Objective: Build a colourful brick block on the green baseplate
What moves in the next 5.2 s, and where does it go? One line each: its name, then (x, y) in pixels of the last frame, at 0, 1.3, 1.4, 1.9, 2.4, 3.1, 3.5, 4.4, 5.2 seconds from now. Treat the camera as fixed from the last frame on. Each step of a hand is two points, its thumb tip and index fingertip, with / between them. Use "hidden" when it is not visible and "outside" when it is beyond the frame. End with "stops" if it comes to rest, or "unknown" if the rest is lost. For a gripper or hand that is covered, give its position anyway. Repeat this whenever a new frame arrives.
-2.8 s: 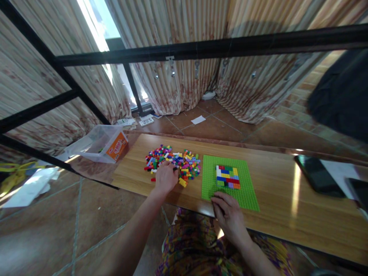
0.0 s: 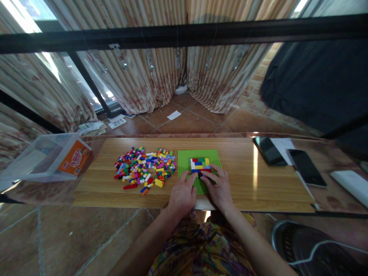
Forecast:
left hand: (195, 188)/(197, 174) (195, 189)/(199, 175) (193, 190)/(200, 175) (194, 186)/(201, 175) (195, 191)/(199, 175) (144, 190)/(145, 185) (153, 187)/(155, 181) (157, 185)/(156, 182) (159, 187)/(159, 191)
right hand: (203, 177)/(201, 173) (203, 177)/(198, 175) (204, 177)/(200, 173) (212, 178)/(209, 174) (212, 179)/(210, 175) (159, 189)/(156, 186) (160, 184)/(160, 183) (163, 182)/(166, 181) (162, 183)/(162, 184)

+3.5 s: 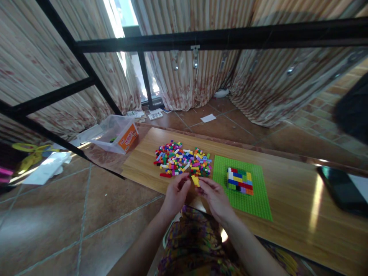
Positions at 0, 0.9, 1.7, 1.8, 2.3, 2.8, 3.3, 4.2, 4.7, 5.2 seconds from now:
small yellow brick: hidden hidden hidden hidden hidden hidden (204, 190) (234, 167) stops
left hand: (189, 182)/(191, 177) (193, 181)/(191, 178) (194, 184)/(193, 187) (191, 184)/(192, 184) (186, 182)/(189, 176) (189, 178)/(187, 171) (204, 190)/(206, 189) (224, 170)/(229, 164) (223, 174)/(229, 164) (224, 174)/(230, 164)
right hand: (199, 182)/(196, 180) (203, 181)/(202, 180) (198, 181)/(196, 182) (200, 183)/(196, 183) (201, 172)/(195, 171) (198, 173)/(194, 172) (208, 191)/(203, 191) (238, 169)/(235, 170) (234, 172)/(230, 170) (238, 168)/(231, 169)

